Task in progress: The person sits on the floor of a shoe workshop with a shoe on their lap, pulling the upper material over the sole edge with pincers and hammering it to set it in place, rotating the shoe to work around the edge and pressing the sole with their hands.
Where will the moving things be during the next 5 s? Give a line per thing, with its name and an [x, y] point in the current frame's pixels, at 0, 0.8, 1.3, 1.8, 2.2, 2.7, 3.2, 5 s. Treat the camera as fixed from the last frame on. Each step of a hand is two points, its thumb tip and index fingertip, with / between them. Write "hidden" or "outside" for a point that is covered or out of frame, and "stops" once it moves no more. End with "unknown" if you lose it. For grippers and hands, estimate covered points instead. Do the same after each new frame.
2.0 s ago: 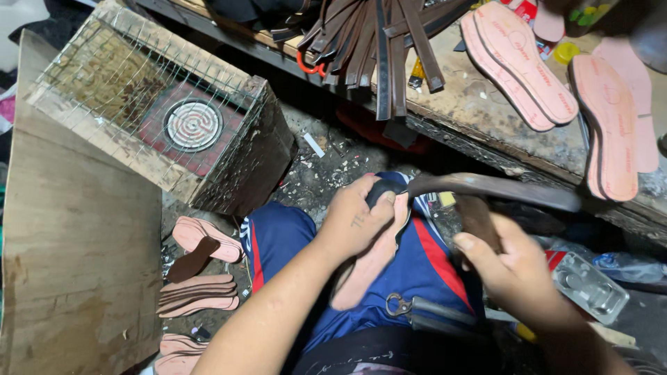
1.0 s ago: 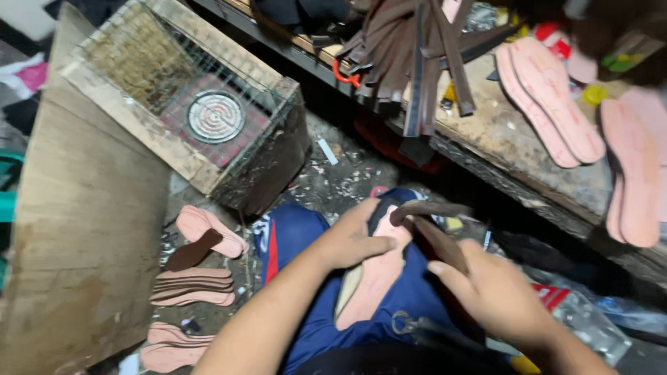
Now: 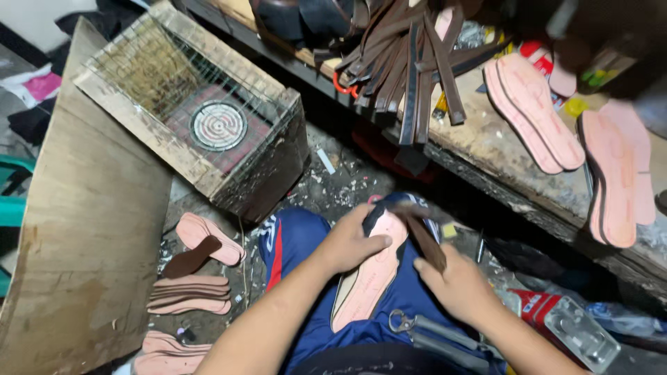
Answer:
black shoe on a last with pink sole: [370, 271] [358, 261] [380, 244] [342, 240] [341, 240] [341, 238] [341, 236] [277, 243]
cobbler's hammer with wooden handle: [425, 240] [442, 252] [457, 251] [463, 234] [476, 230] [492, 216] [484, 239] [513, 148]
left hand: [390, 242]/[384, 218] [383, 256]/[383, 221] [383, 253]/[377, 218] [389, 250]/[386, 224] [390, 246]/[385, 223] [391, 240]/[385, 221] [391, 242]/[383, 222] [284, 250]/[252, 200]
right hand: [431, 262]/[441, 257] [442, 270]/[456, 258] [445, 275]/[457, 254] [467, 266]/[473, 235] [469, 254]/[483, 223] [488, 239]/[504, 201] [483, 244]/[475, 227] [503, 173]/[517, 147]

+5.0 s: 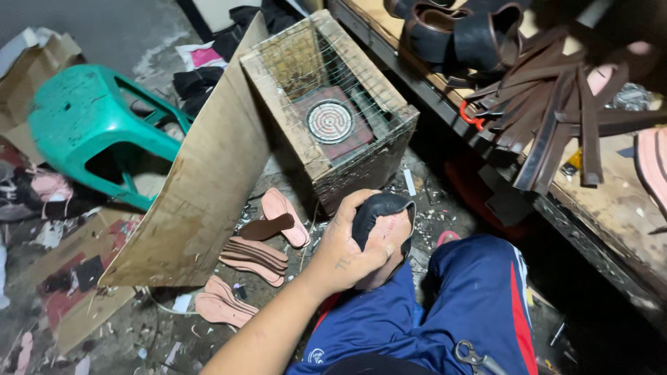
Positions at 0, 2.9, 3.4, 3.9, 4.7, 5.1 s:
black shoe on a last with pink sole: [384, 237] [298, 127] [298, 130] [265, 195] [345, 239] [366, 242]
metal pincers with grey handles: [484, 363] hidden hidden hidden [404, 229] [420, 247]
left hand: [387, 246]/[374, 193] [264, 120]/[299, 105] [274, 137]/[299, 107] [277, 200]/[253, 182] [364, 258]/[342, 211] [386, 246]/[373, 219]

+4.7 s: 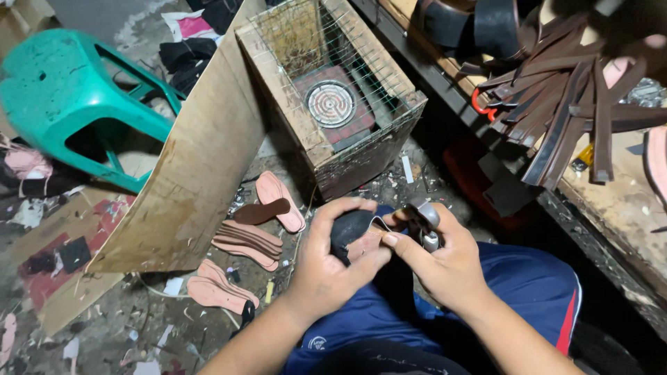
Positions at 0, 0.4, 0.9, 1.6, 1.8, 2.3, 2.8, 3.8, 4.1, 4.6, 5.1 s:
black shoe on a last with pink sole: [360, 237] [383, 242] [378, 235] [418, 275] [420, 282] [394, 216] [373, 218] [360, 213] [384, 222] [435, 237] [391, 220]
metal pincers with grey handles: [425, 229] [441, 249] [454, 246] [475, 325] [493, 341] [415, 236] [419, 282] [406, 258] [434, 270] [462, 257] [416, 236]
left hand: [380, 258]/[357, 208] [403, 246]/[392, 217] [398, 235]/[385, 214] [444, 315]/[442, 265] [443, 323]/[448, 274] [401, 224]/[400, 190] [384, 219]/[379, 197] [371, 212]/[374, 192] [396, 231]/[391, 201] [437, 255]/[443, 215] [390, 220]/[399, 199]
right hand: [392, 238]/[400, 220] [417, 252]/[433, 225] [423, 263]/[446, 231] [486, 360]/[445, 330] [478, 353]/[458, 335] [397, 240]/[408, 227] [410, 291]/[384, 263] [390, 257]/[373, 258] [427, 286]/[422, 280] [472, 295]/[472, 251] [407, 245]/[418, 226]

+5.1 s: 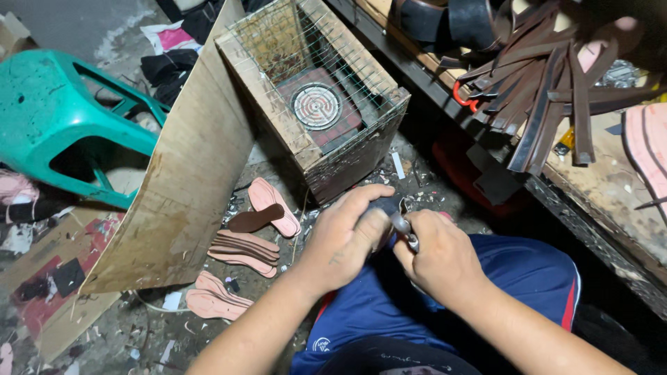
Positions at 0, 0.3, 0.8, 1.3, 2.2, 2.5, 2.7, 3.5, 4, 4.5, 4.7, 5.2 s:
black shoe on a last with pink sole: [379, 217] [381, 228] [373, 231] [388, 232] [384, 226] [386, 232] [385, 235] [385, 239] [390, 240] [392, 230] [416, 237] [448, 249]
metal pincers with grey handles: [406, 231] [398, 249] [388, 263] [418, 268] [396, 255] [403, 276] [416, 274] [400, 281] [421, 282] [413, 253] [442, 262] [447, 269]
left hand: [379, 217]/[386, 196] [379, 227]/[386, 203] [367, 234]/[379, 206] [382, 243]/[384, 214] [373, 229]/[387, 199] [375, 233]/[384, 216] [381, 245]/[385, 217] [380, 246]/[392, 218] [390, 248]/[392, 224] [392, 232]/[388, 210] [413, 242]/[411, 219] [441, 241]/[457, 218]
right hand: [399, 241]/[408, 220] [412, 293]/[414, 235] [389, 290]/[388, 257] [413, 291]/[407, 251] [394, 291]/[402, 255] [388, 303]/[383, 273] [403, 298]/[392, 277] [394, 314]/[398, 279] [413, 302]/[388, 287] [404, 263]/[406, 256] [435, 280]/[441, 270] [439, 294]/[456, 281]

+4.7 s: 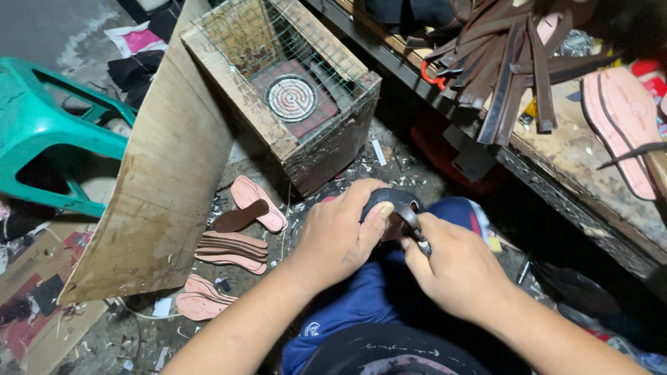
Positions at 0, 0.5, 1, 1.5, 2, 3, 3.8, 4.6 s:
black shoe on a last with pink sole: [388, 206] [420, 217] [412, 227] [417, 239] [406, 237] stops
metal pincers with grey handles: [417, 231] [424, 239] [408, 274] [424, 264] [401, 272] [397, 254] [401, 290] [400, 282]
left hand: [385, 211]/[382, 190] [413, 211]/[427, 187] [399, 220]/[406, 206] [407, 246]/[408, 225] [394, 245]/[407, 226] [385, 235]/[396, 214] [382, 250]/[391, 227] [375, 237]/[386, 219]
right hand: [411, 249]/[416, 239] [418, 264]/[433, 250] [402, 283]/[387, 277] [412, 273]/[422, 268] [396, 298]/[410, 273] [392, 264]/[402, 252] [395, 290]/[383, 286] [393, 284]/[376, 263]

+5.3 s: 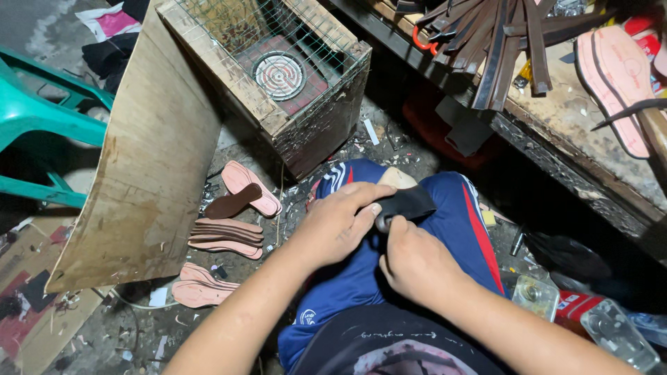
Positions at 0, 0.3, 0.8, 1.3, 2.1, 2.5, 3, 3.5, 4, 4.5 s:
metal pincers with grey handles: [385, 231] [390, 234] [386, 225] [394, 252] [389, 257] [382, 225] [384, 255] [378, 223] [378, 251] [376, 226]
left hand: [374, 209]/[387, 189] [374, 208]/[385, 190] [375, 209]/[378, 187] [375, 212]/[377, 194] [370, 210]/[369, 193] [372, 212]/[364, 196] [370, 205]/[360, 191] [372, 207]/[361, 188] [366, 207]/[361, 189] [374, 207]/[361, 183]
right hand: [386, 254]/[394, 231] [392, 248]/[391, 230] [385, 237]/[395, 224] [381, 248]/[367, 236] [380, 253]/[364, 238] [380, 237]/[390, 225] [374, 245]/[359, 237] [379, 236]/[386, 226] [367, 240]/[355, 239] [372, 238]/[374, 231]

